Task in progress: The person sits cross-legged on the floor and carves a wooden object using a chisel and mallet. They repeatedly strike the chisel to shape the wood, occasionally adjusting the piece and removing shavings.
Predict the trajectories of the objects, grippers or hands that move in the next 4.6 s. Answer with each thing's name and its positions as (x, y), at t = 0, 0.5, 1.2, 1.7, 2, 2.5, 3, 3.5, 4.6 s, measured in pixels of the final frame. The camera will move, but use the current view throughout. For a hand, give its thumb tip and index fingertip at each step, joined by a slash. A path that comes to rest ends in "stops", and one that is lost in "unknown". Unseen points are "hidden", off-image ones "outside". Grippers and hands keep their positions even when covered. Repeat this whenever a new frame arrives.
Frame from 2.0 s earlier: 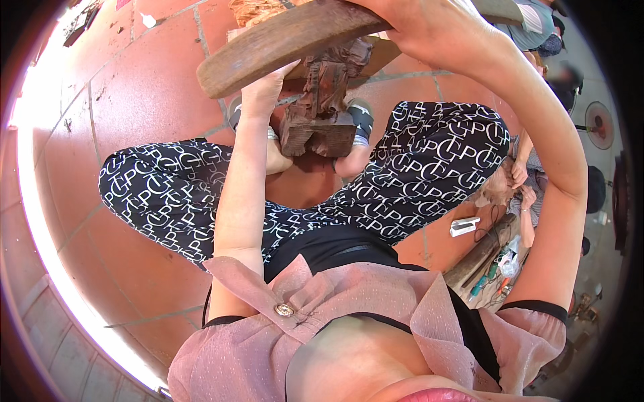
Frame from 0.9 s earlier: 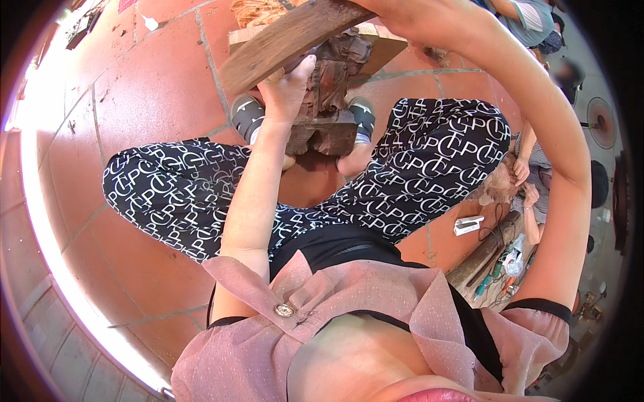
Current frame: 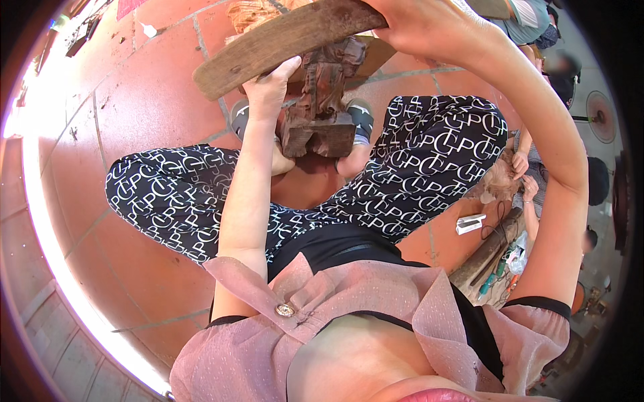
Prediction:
long wooden mallet: (317, 25) (309, 24) (302, 25) (297, 31) (315, 34) (340, 9) (365, 24) (338, 19) (354, 53)
dark-handled chisel: (285, 70) (271, 69) (282, 64) (283, 66) (284, 67) (285, 69) (295, 70) (291, 69) hidden
left hand: (298, 57)/(284, 45) (299, 56)/(288, 50) (306, 59)/(295, 53) (305, 57)/(293, 49) (308, 60)/(295, 48) (301, 68)/(291, 60) (311, 71)/(301, 60) (310, 71)/(299, 61) (304, 85)/(293, 73)
right hand: (366, 19)/outside (359, 24)/outside (365, 24)/outside (343, 15)/(333, 2) (361, 18)/(347, 3) (389, 20)/outside (410, 34)/(402, 14) (382, 39)/outside (391, 44)/(337, 7)

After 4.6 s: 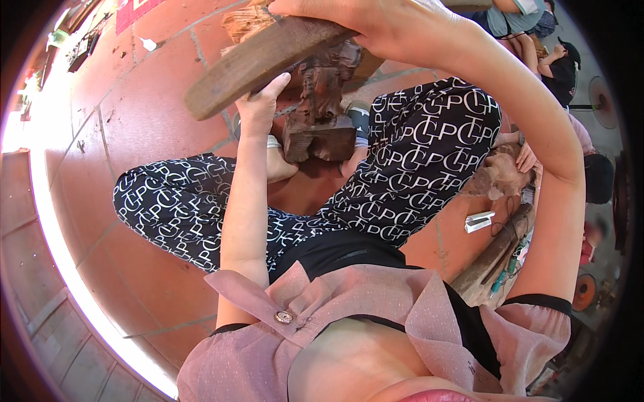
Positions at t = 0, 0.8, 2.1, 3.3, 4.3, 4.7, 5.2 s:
long wooden mallet: (302, 38) (305, 37) (403, 15) (425, 88) (398, 83) (396, 76) (400, 72)
dark-handled chisel: hidden hidden (357, 84) (341, 76) (323, 92) (335, 84) (340, 76)
left hand: (287, 74)/(274, 64) (294, 73)/(285, 63) (362, 81)/(361, 80) (355, 72)/(346, 71) (333, 83)/(319, 80) (344, 77)/(333, 75) (350, 72)/(337, 66)
right hand: (342, 20)/(272, 1) (352, 15)/(318, 7) (420, 39)/(421, 18) (407, 51)/(411, 36) (418, 60)/(408, 46) (420, 58)/(408, 43) (419, 54)/(412, 37)

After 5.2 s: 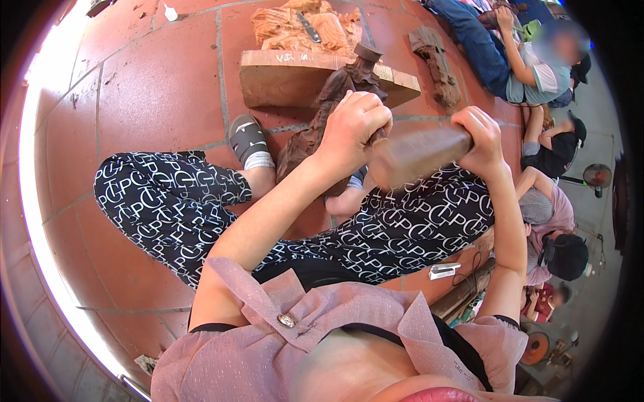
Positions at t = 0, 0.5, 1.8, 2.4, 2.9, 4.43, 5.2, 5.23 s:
long wooden mallet: (431, 151) (429, 144) (433, 171) (420, 160) (419, 151) (473, 81) (466, 83) (466, 84)
dark-handled chisel: (376, 139) hidden (376, 137) (359, 144) (361, 142) (307, 95) (301, 99) (302, 100)
left hand: (387, 137)/(378, 128) (395, 146)/(389, 132) (397, 134)/(378, 129) (377, 155)/(364, 136) (374, 142)/(364, 134) (325, 102)/(315, 87) (318, 103)/(306, 92) (319, 103)/(308, 91)
right hand: (453, 138)/(456, 124) (454, 138)/(458, 123) (454, 148)/(456, 132) (447, 147)/(445, 135) (447, 140)/(445, 129) (466, 117)/(478, 92) stops

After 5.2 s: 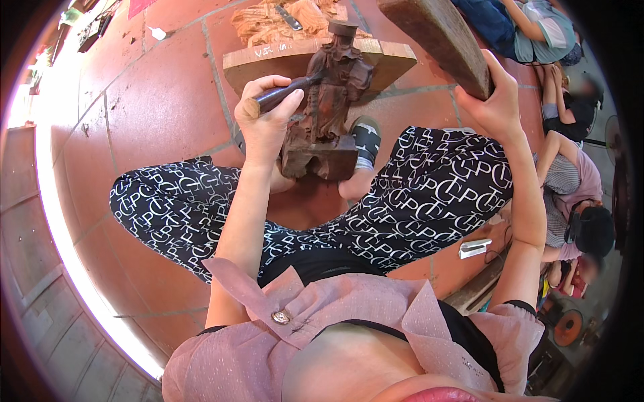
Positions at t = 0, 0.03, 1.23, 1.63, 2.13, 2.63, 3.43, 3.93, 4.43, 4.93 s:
long wooden mallet: (453, 42) (453, 43) (440, 39) (423, 35) (412, 37) (293, 42) (235, 66) (251, 52) (260, 60) (214, 66)
dark-handled chisel: (282, 93) (282, 94) (280, 83) (280, 83) (284, 86) (278, 85) (285, 87) (273, 86) (276, 83) (278, 79)
left hand: (299, 94)/(286, 85) (300, 93)/(287, 84) (281, 92)/(264, 75) (287, 94)/(268, 81) (305, 87)/(292, 76) (292, 84)/(285, 77) (302, 86)/(292, 81) (295, 88)/(282, 79) (293, 82)/(282, 72) (303, 79)/(294, 73)
right hand: (460, 84)/(465, 51) (460, 85)/(465, 51) (458, 82)/(459, 52) (451, 78)/(450, 43) (451, 78)/(443, 37) (369, 53)/(271, 1) (265, 32)/(192, 51) (305, 26)/(205, 28) (306, 29)/(215, 29) (272, 43)/(232, 19)

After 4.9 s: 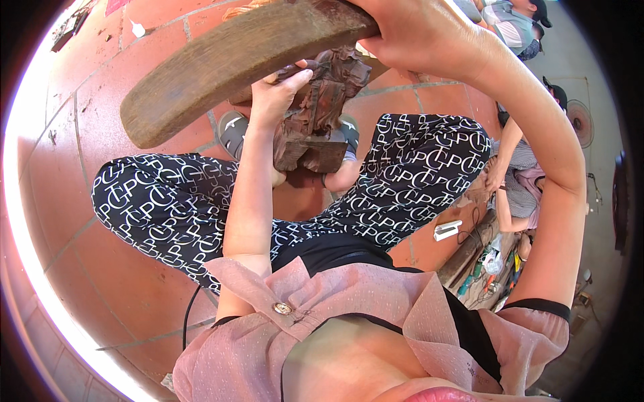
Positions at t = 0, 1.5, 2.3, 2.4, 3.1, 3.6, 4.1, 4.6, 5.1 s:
long wooden mallet: (287, 32) (450, 58) (445, 60) (445, 61) (452, 77) (432, 68) (436, 63) (444, 63) (429, 64)
dark-handled chisel: (287, 71) (415, 84) (408, 67) (408, 67) (400, 68) (403, 83) (405, 98) (404, 75) (381, 59)
left hand: (310, 72)/(302, 66) (420, 90)/(422, 81) (410, 72)/(412, 63) (410, 71)/(411, 62) (403, 71)/(410, 60) (397, 76)/(402, 66) (411, 98)/(412, 89) (407, 78)/(408, 69) (393, 66)/(395, 51)
right hand: (341, 27)/outside (447, 79)/(452, 62) (446, 80)/(447, 62) (446, 80)/(447, 62) (445, 83)/(448, 66) (443, 80)/(446, 66) stops

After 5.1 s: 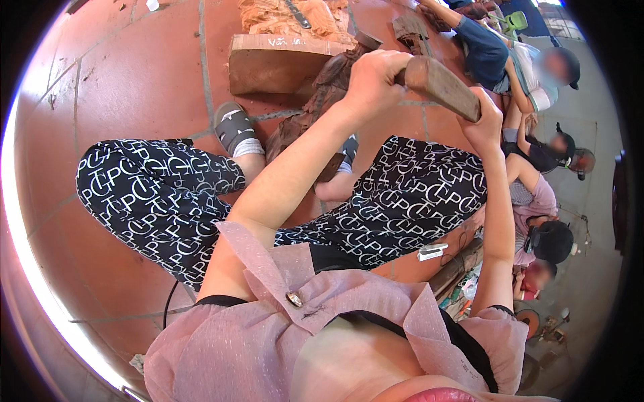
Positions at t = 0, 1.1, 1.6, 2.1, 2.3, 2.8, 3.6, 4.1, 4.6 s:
long wooden mallet: (448, 90) (448, 125) (432, 126) (441, 159) (415, 129) (405, 138) (440, 165) (413, 142) (414, 119)
dark-handled chisel: (399, 76) (384, 114) (384, 110) (380, 110) (378, 115) (371, 123) (371, 106) (371, 114) (356, 130)
left hand: (411, 86)/(417, 71) (393, 118)/(398, 107) (393, 115)/(381, 107) (389, 110)/(374, 107) (386, 113)/(372, 109) (373, 124)/(372, 116) (386, 107)/(368, 102) (377, 117)/(370, 107) (371, 124)/(361, 122)
right hand: (461, 106)/(467, 93) (417, 136)/(425, 127) (412, 141)/(419, 126) (408, 143)/(417, 132) (407, 142)/(418, 129) (402, 144)/(415, 129) (408, 141)/(419, 132) (406, 143)/(415, 132) (413, 133)/(423, 120)

